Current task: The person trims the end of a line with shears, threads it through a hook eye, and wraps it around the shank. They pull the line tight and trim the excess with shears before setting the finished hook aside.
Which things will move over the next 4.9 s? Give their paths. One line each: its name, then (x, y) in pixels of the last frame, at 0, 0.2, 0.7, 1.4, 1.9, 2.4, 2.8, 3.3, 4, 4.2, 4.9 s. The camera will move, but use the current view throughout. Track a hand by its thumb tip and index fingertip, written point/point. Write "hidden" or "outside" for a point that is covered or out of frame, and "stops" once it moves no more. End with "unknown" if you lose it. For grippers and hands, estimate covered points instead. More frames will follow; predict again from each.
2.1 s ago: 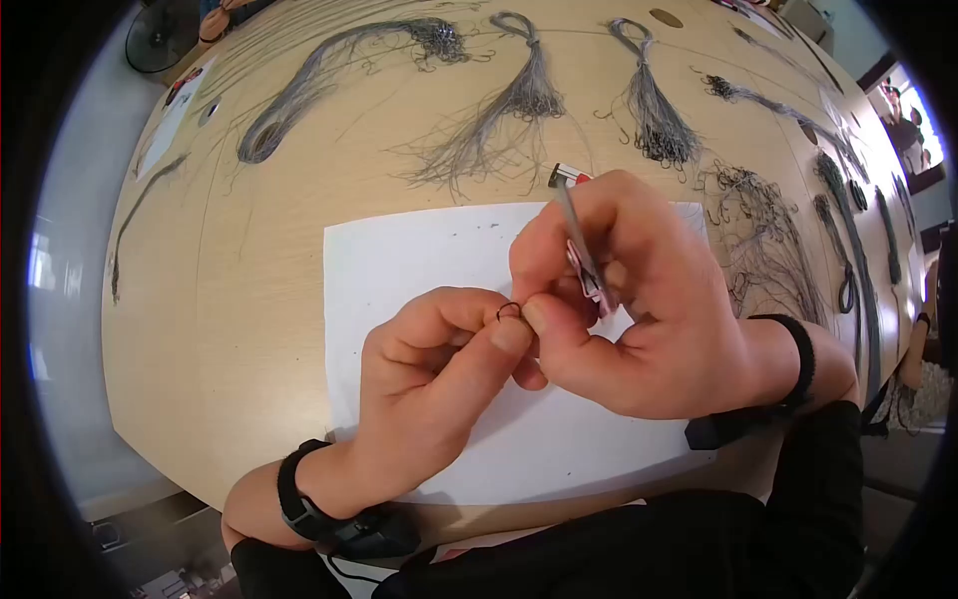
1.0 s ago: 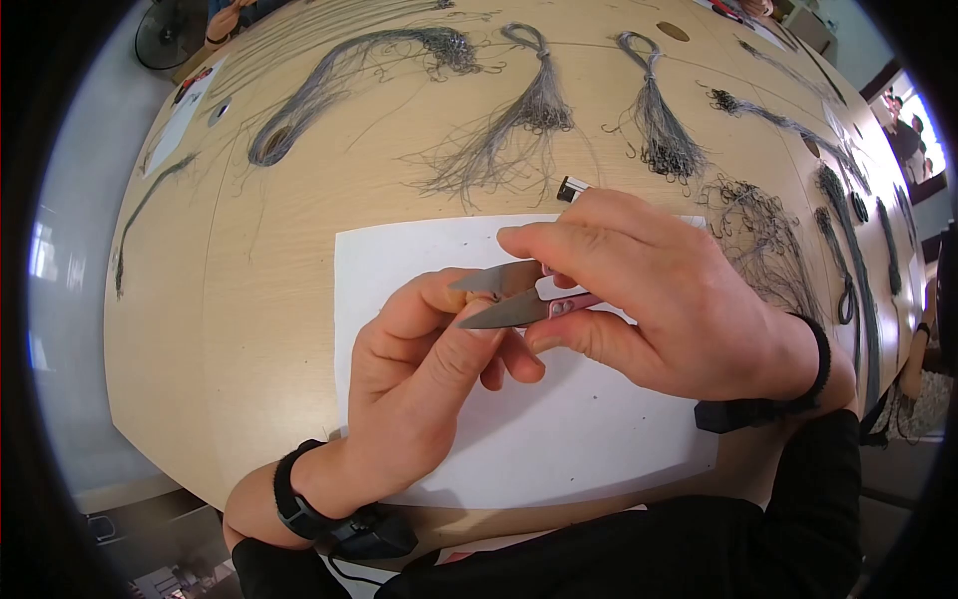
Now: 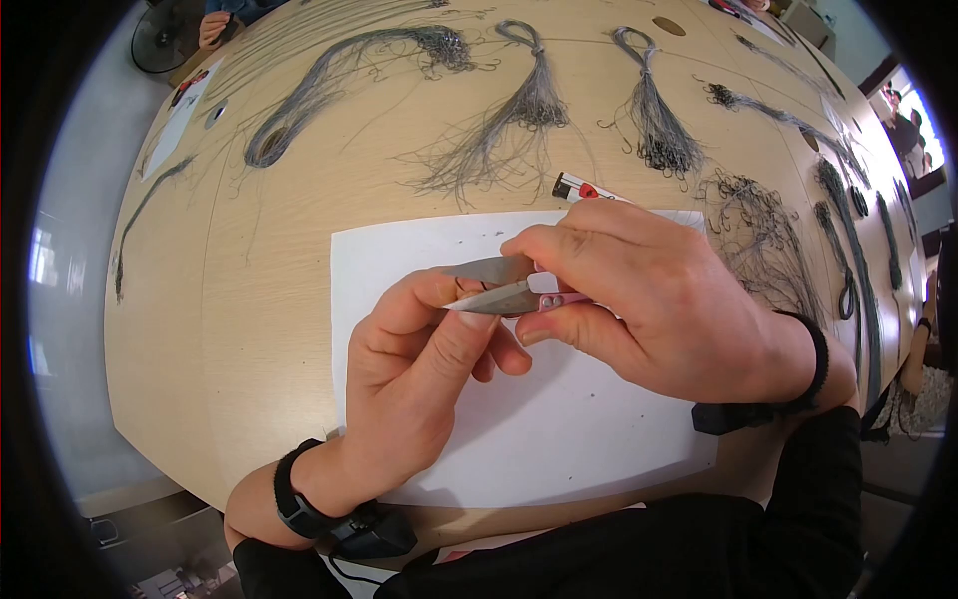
pink-handled thread snips: (534, 286) (533, 287) (528, 284) (526, 286) (521, 281) (579, 283) (634, 247) (582, 242) (563, 288) (566, 317) (569, 303)
black fishing hook with line: (470, 285) (468, 284) (463, 279) (462, 281) (462, 288) (509, 309) (524, 324) (521, 323) (508, 307) (522, 314) (515, 308)
left hand: (467, 307)/(480, 305) (466, 313)/(490, 288) (462, 309)/(475, 275) (459, 309)/(472, 276) (460, 310)/(474, 284) (505, 339)/(524, 317) (518, 351)/(542, 331) (522, 337)/(548, 326) (499, 321)/(527, 317) (506, 330)/(532, 322) (506, 327)/(521, 316)
right hand: (546, 327)/(529, 262) (541, 326)/(528, 264) (534, 326)/(524, 270) (531, 330)/(524, 271) (532, 325)/(522, 269) (552, 304)/(535, 263) (574, 272)/(566, 236) (541, 301)/(534, 274) (559, 316)/(529, 257) (555, 333)/(526, 287) (567, 327)/(527, 278)

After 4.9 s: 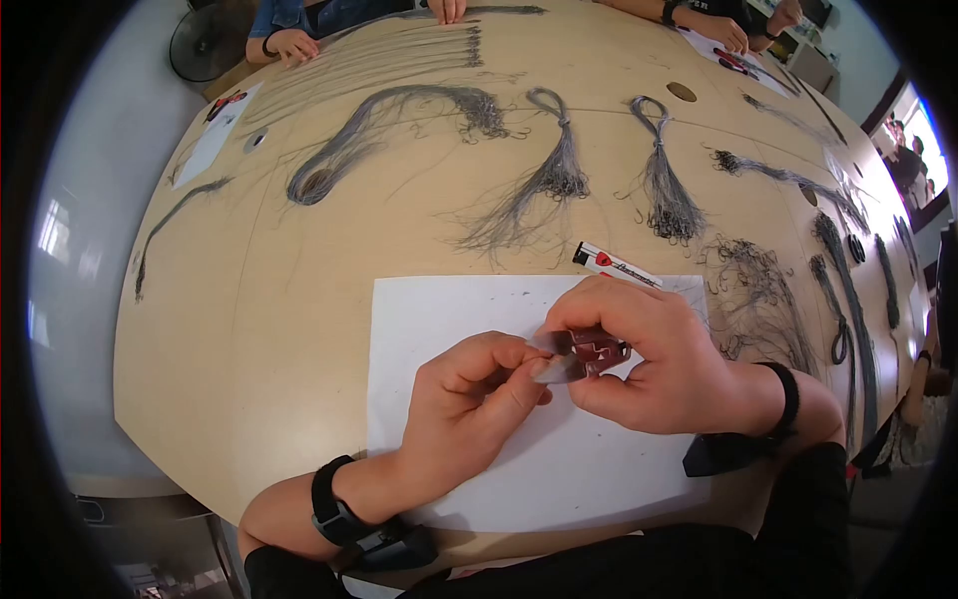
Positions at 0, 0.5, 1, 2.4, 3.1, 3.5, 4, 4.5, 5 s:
pink-handled thread snips: (587, 353) (597, 328) (592, 364) (618, 338) (586, 343) (606, 348) (559, 319) (549, 326) (551, 331)
black fishing hook with line: (542, 356) (535, 344) (543, 363) (543, 353) (539, 347) (548, 357) (503, 315) (505, 325) (505, 327)
left hand: (535, 371)/(547, 363) (532, 368)/(550, 360) (542, 380)/(559, 372) (533, 365)/(557, 364) (538, 376)/(552, 365) (542, 379)/(557, 368) (495, 340)/(522, 331) (500, 338)/(522, 335) (503, 342)/(525, 338)
right hand: (583, 372)/(556, 333) (588, 357)/(568, 308) (569, 383)/(567, 341) (588, 337)/(568, 317) (577, 364)/(564, 325) (575, 366)/(571, 338) (570, 345)/(540, 288) (567, 351)/(540, 289) (567, 353)/(539, 295)

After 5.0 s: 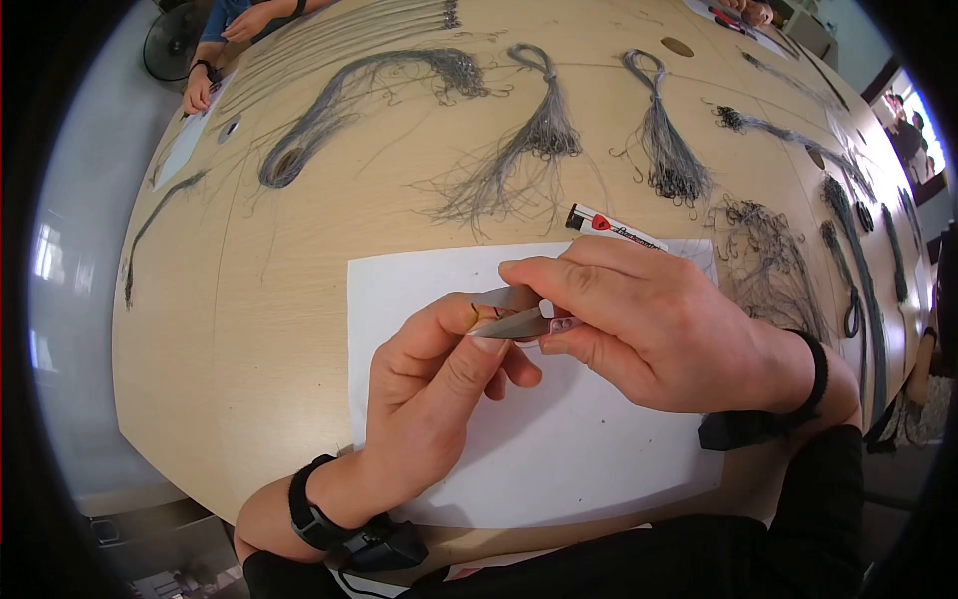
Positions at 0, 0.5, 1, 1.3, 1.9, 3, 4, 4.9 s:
pink-handled thread snips: (539, 313) (534, 314) (580, 303) (580, 317) (591, 278) (576, 285) (589, 332) (536, 317)
black fishing hook with line: (484, 310) (475, 306) (521, 335) (532, 339) (532, 327) (523, 323) (528, 340) (483, 310)
left hand: (482, 329)/(508, 322) (480, 337)/(506, 311) (510, 357)/(526, 339) (526, 367)/(541, 350) (518, 349)/(547, 341) (514, 350)/(545, 348) (519, 365)/(538, 350) (478, 335)/(500, 312)
right hand: (560, 337)/(521, 270) (550, 349)/(524, 286) (565, 343)/(542, 262) (562, 341)/(551, 294) (561, 324)/(552, 282) (573, 326)/(544, 259) (571, 349)/(556, 308) (546, 363)/(524, 287)

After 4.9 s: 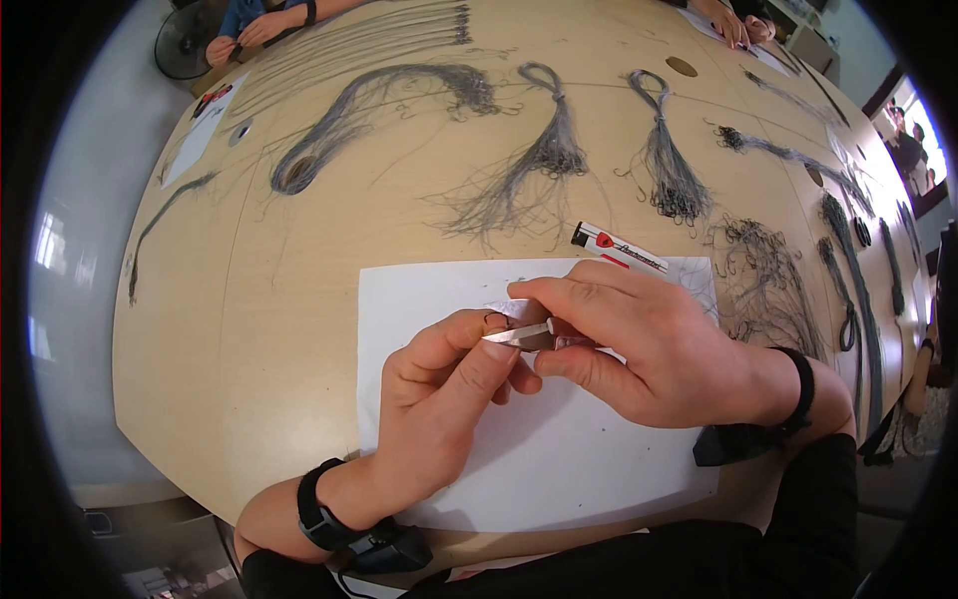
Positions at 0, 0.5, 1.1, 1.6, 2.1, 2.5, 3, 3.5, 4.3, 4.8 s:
pink-handled thread snips: (545, 328) (543, 325) (538, 322) (539, 321) (540, 324) (538, 324) (555, 311) (587, 310) (617, 299) (600, 323)
black fishing hook with line: (495, 320) (472, 305) (473, 304) (476, 304) (475, 303) (473, 302) (471, 300) (539, 336) (543, 345) (534, 337)
left hand: (491, 343)/(511, 323) (471, 334)/(489, 304) (472, 333)/(485, 303) (475, 331)/(487, 303) (475, 334)/(487, 304) (472, 331)/(484, 299) (472, 327)/(487, 304) (526, 363)/(548, 349) (529, 366)/(559, 359) (522, 360)/(554, 351)
right hand: (554, 371)/(535, 300) (550, 368)/(541, 306) (553, 365)/(548, 315) (554, 361)/(551, 323) (551, 358)/(553, 330) (544, 362)/(541, 332) (556, 341)/(558, 325) (564, 343)/(559, 300) (565, 352)/(581, 315) (575, 338)/(572, 295)

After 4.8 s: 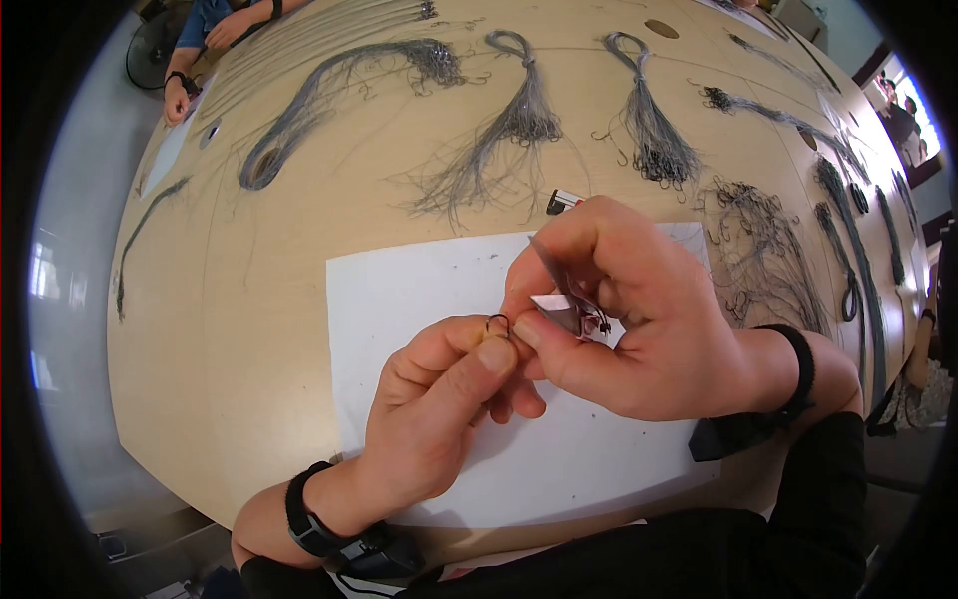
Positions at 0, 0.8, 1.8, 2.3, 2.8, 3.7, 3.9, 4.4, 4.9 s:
pink-handled thread snips: (573, 304) (580, 326) (577, 258) (582, 247) (581, 264) (591, 275) (584, 291) (582, 272) (590, 301)
black fishing hook with line: (498, 323) (510, 340) (514, 328) (523, 332) (518, 338) (519, 345) (513, 347) (515, 335) (511, 333)
left hand: (487, 350)/(524, 337) (503, 355)/(536, 357) (501, 352)/(523, 341) (506, 361)/(522, 327) (511, 366)/(521, 346) (506, 365)/(514, 347) (506, 364)/(515, 353) (499, 364)/(519, 340) (487, 352)/(508, 334)
right hand: (546, 323)/(537, 273) (541, 343)/(531, 305) (533, 308)/(526, 253) (540, 306)/(532, 240) (539, 319)/(530, 240) (538, 326)/(536, 244) (534, 337)/(530, 264) (534, 314)/(535, 256) (542, 345)/(521, 271)

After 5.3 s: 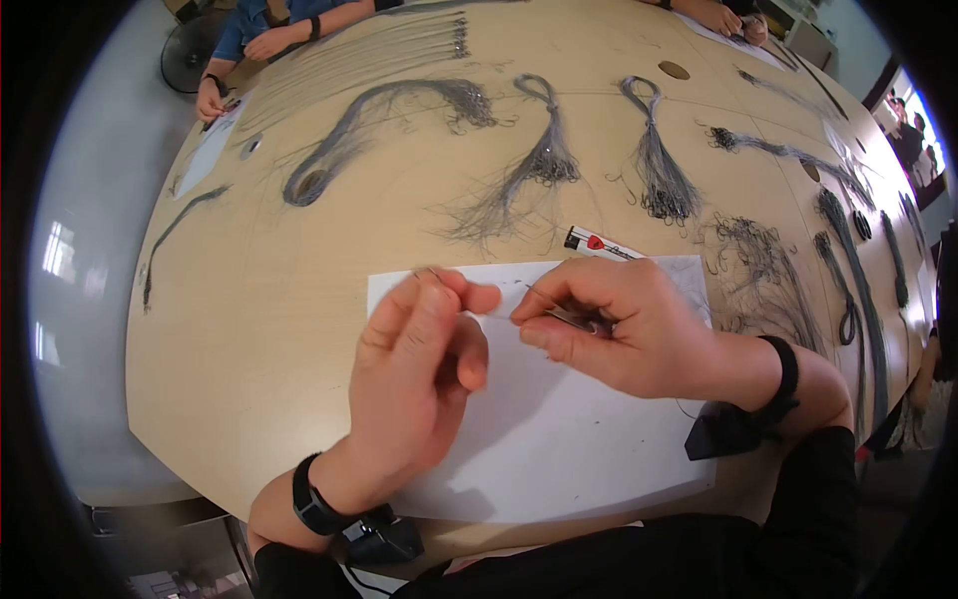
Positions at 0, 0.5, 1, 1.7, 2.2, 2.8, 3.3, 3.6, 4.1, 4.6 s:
pink-handled thread snips: (581, 319) (649, 203) (628, 245) (595, 279) (583, 253) (571, 326) (611, 333) stops
black fishing hook with line: (427, 274) hidden (128, 270) (207, 272) hidden hidden hidden hidden hidden hidden
black fishing hook with line: hidden hidden hidden hidden hidden hidden hidden (756, 224) (753, 132) (721, 144)
right hand: (540, 349)/(537, 316) (594, 201)/(591, 196) (565, 253)/(565, 244) (552, 295)/(550, 281) (560, 284)/(547, 242) (611, 345)/(621, 327) (734, 238)/(730, 225) (767, 225)/(764, 218) (765, 119)/(744, 120) (729, 139)/(723, 145)

